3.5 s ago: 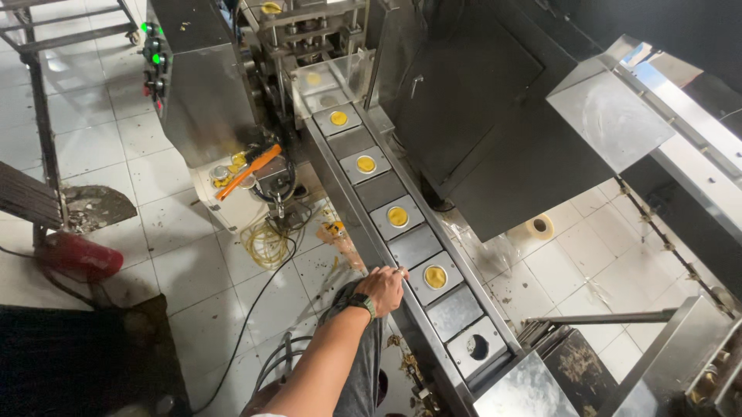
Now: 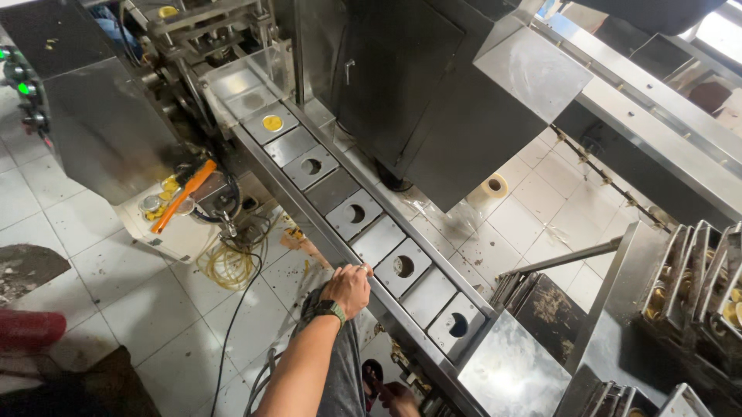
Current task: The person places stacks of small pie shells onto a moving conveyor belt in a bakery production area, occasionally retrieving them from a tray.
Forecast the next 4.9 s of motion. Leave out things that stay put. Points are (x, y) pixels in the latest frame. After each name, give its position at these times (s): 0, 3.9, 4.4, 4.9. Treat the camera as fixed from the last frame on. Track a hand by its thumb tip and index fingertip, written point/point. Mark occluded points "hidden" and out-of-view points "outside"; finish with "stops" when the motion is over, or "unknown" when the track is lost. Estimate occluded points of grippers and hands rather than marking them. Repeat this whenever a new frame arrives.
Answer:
right hand: (379, 389)/(379, 398) outside outside outside

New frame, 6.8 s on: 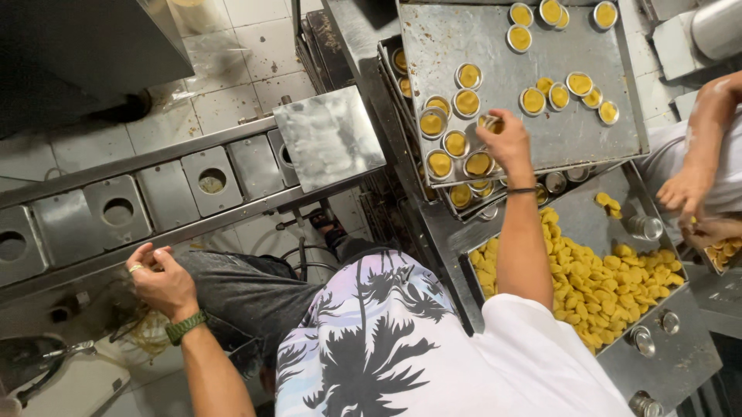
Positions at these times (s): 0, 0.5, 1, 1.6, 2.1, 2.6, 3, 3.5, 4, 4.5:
stack of small pie shells in metal tins: (490, 124) (473, 163) (453, 144) (492, 155) (488, 147) (461, 135) (389, 146) (204, 190) (170, 192) (224, 180)
left hand: (155, 261)/(151, 255) (156, 259)/(151, 253) (159, 257)/(154, 252) (159, 258)/(154, 252) (161, 260)/(151, 254) (161, 262)/(152, 256) (171, 254)/(164, 249) (165, 250)/(160, 243) (159, 253)/(155, 244) (157, 252)/(155, 242)
right hand: (480, 136)/(489, 120) (458, 179)/(482, 152) (458, 165)/(452, 132) (479, 175)/(500, 146) (486, 168)/(504, 142) (453, 158)/(470, 128) (372, 171)/(387, 130) (219, 207)/(190, 182) (166, 213)/(154, 178) (232, 198)/(219, 167)

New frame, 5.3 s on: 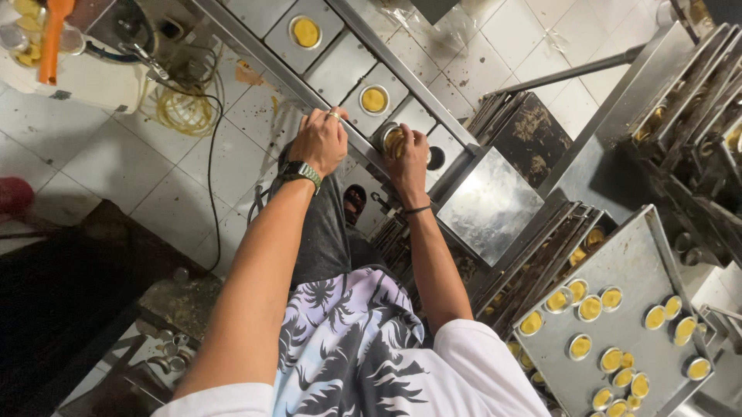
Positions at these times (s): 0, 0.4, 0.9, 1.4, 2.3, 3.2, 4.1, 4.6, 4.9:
stack of small pie shells in metal tins: (394, 140) (418, 138) (394, 112) (409, 136) (426, 151) (415, 149) hidden hidden hidden
stack of small pie shells in metal tins: (531, 323) (531, 323) (531, 323) (531, 323) (531, 323) (531, 323) (531, 323) (536, 323) (564, 302)
right hand: (383, 161)/(404, 124) (404, 156)/(431, 128) (382, 134)/(405, 99) (398, 155)/(417, 125) (410, 165)/(431, 143) (400, 159)/(418, 133) (504, 215)/(525, 204) (525, 322)/(543, 317) (545, 301)/(576, 298)

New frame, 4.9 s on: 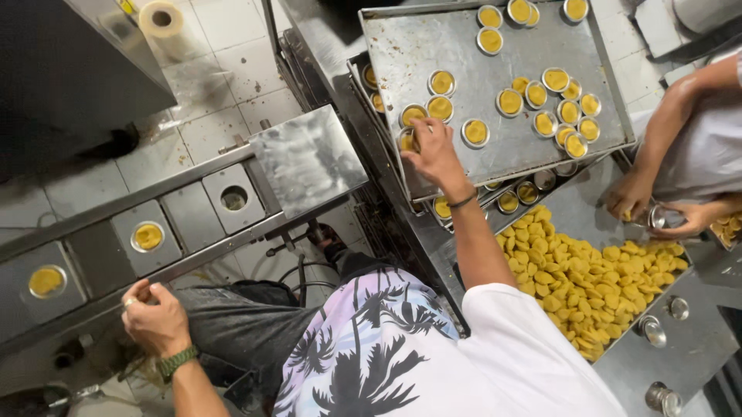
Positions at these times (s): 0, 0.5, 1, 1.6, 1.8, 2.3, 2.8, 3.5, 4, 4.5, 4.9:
stack of small pie shells in metal tins: (409, 141) (437, 163) (429, 157) (438, 103) (439, 114) (443, 112) (436, 73) (257, 201) (187, 230) (196, 232) (209, 217)
right hand: (400, 160)/(412, 126) (423, 178)/(434, 145) (418, 176)/(416, 152) (449, 133)/(430, 99) (450, 139)/(437, 117) (443, 134)/(437, 99) (419, 98)/(433, 57) (252, 234)/(245, 198) (208, 243)/(173, 229) (219, 250)/(182, 224) (212, 233)/(194, 213)

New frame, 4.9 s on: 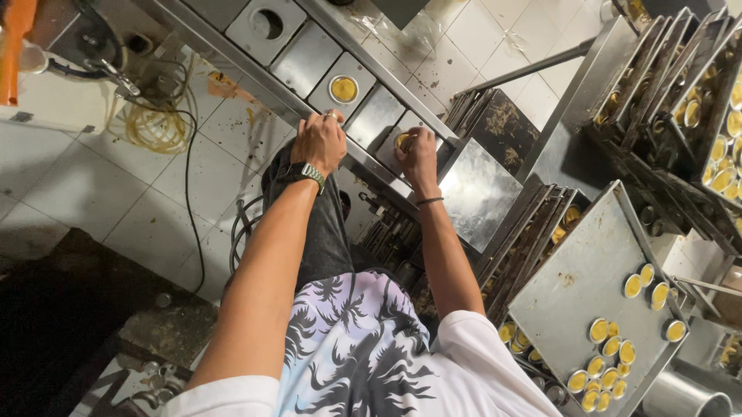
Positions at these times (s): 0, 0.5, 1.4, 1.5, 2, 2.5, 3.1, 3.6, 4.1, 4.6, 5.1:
stack of small pie shells in metal tins: (406, 144) (395, 134) (401, 139) (393, 133) (414, 148) (415, 147) (421, 160) (407, 145) (401, 159) (417, 145) hidden
right hand: (393, 153)/(408, 132) (380, 155)/(402, 122) (389, 157)/(397, 129) (383, 154)/(390, 123) (402, 166)/(416, 139) (399, 159)/(421, 130) (406, 169)/(428, 148) (399, 160)/(408, 129) (393, 178)/(404, 148) (410, 161)/(418, 133) (474, 204)/(493, 189)

